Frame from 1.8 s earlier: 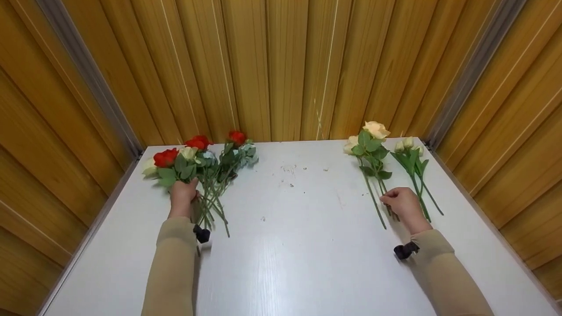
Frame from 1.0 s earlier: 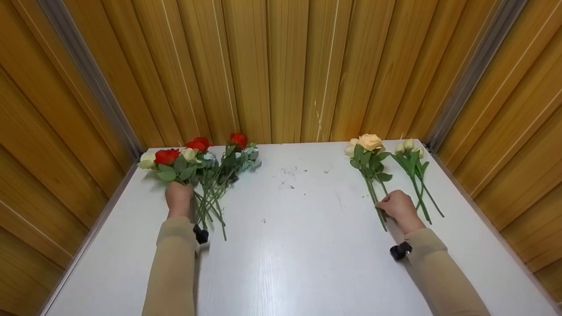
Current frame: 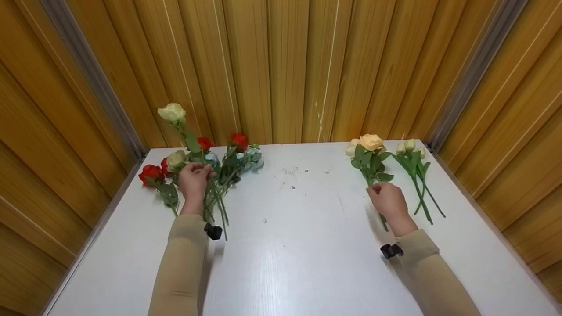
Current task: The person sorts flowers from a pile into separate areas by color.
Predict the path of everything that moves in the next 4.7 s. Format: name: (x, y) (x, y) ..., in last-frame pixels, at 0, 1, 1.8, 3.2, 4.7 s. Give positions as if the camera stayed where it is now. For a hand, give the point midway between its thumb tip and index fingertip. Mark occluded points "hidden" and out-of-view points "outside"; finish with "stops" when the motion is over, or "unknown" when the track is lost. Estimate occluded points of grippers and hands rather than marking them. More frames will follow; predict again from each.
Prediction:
small cream-white rose: (193, 154) (289, 167) (312, 170) (327, 177) (324, 176)
large cream-white rose: (182, 176) (182, 176) (182, 176) (184, 188) (218, 161)
left hand: (213, 168) (300, 184) (270, 183) (200, 196) (230, 165)
right hand: (374, 193) (299, 210) (318, 206) (339, 206) (325, 195)

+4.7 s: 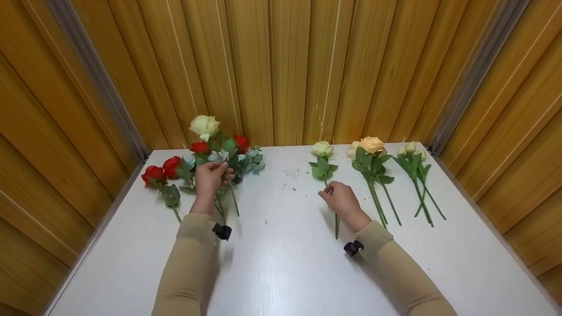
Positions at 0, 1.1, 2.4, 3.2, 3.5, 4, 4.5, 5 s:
large cream-white rose: (220, 162) (290, 178) (339, 183) stops
red rose: (188, 182) (188, 182) (189, 184) (187, 183) (186, 175) (209, 160) (262, 161) (277, 168)
left hand: (232, 166) (295, 186) (215, 202) (205, 192) (205, 189) (230, 180) (276, 183) (289, 191)
right hand: (326, 197) (298, 212) (346, 209) (345, 207) (346, 196) (324, 196) (292, 208) (287, 215)

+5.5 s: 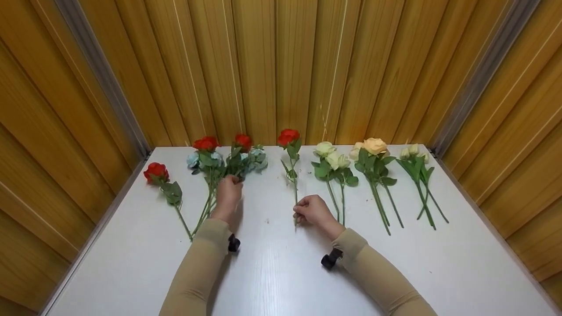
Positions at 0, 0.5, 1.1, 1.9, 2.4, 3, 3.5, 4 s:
red rose: (293, 172) (300, 178) stops
pale blue flower sprig: (241, 175) (235, 178) (222, 179) (238, 170) (263, 163) (262, 168) (259, 176) (257, 178)
left hand: (245, 185) (224, 196) (218, 202) (242, 190) (270, 182) (270, 185) (244, 183) (197, 193)
right hand: (298, 213) (306, 212) (313, 219) (305, 208) (275, 209) (267, 212) (264, 216) (264, 217)

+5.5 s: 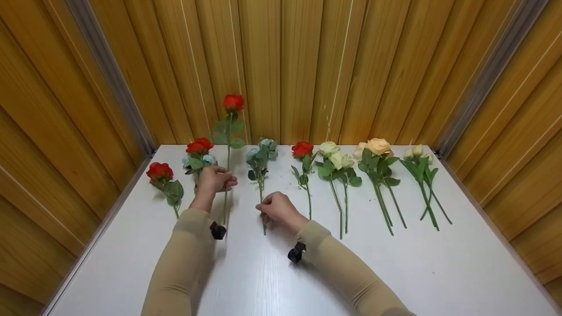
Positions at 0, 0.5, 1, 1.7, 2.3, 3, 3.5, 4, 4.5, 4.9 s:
red rose with broad leaves: (228, 154) (250, 154) (275, 159) (295, 175) (295, 176) (294, 177) stops
large red rose: (197, 173) (197, 173) (197, 173) (197, 173) (198, 177) (193, 175) (203, 164) (235, 156) (273, 163) (277, 165)
left hand: (235, 175) (263, 176) (271, 185) (206, 189) (203, 200) (199, 190) (209, 178) (243, 175) (280, 180) (283, 183)
right hand: (262, 213) (259, 203) (278, 211) (300, 216) (303, 221) (303, 221) (300, 214) (290, 207) (279, 205) (283, 206)

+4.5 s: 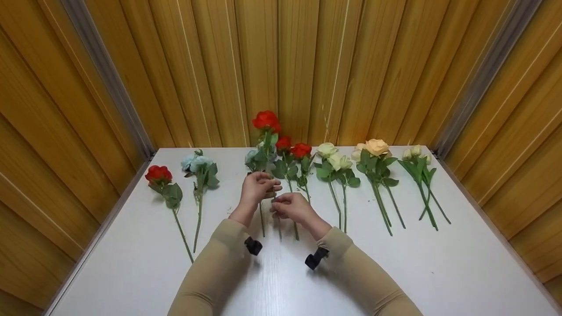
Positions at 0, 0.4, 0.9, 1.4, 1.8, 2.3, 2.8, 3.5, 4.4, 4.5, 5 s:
large red rose: (271, 165) (275, 167) (286, 165) (304, 169) stops
red rose: (173, 204) (173, 204) (173, 204) (173, 204) (173, 201) (173, 201) (176, 202) (175, 189) (248, 172) (256, 172) (276, 174)
left hand: (278, 182) (282, 184) (233, 186) (185, 199) (176, 207) (178, 213) (185, 212) (186, 198) (255, 181) (264, 182) (281, 179)
right hand: (277, 206) (282, 208) (293, 201) (308, 199) (311, 204) (311, 206) (310, 206) (309, 201) (276, 208) (272, 209) (279, 207)

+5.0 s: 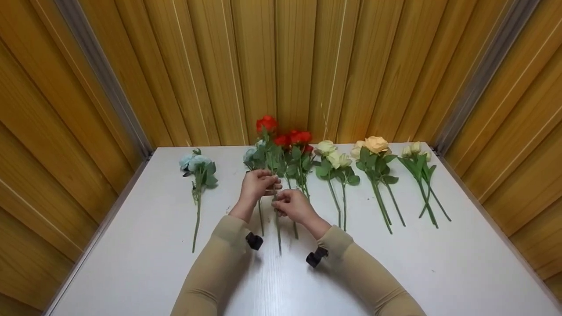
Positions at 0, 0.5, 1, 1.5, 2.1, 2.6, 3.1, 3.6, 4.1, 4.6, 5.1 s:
red rose: (274, 174) (282, 165) (295, 169) (300, 173) stops
pale blue flower sprig: (199, 189) (199, 189) (199, 189) (199, 189) (200, 188) (202, 188) (219, 176) (249, 165) (256, 173) stops
left hand: (280, 178) (230, 183) (196, 201) (206, 211) (209, 211) (212, 204) (232, 193) (261, 187) (270, 192) stops
right hand: (277, 206) (289, 198) (299, 199) (308, 204) (307, 208) (298, 204) (255, 216) (258, 215) (269, 222) (272, 224) (270, 227)

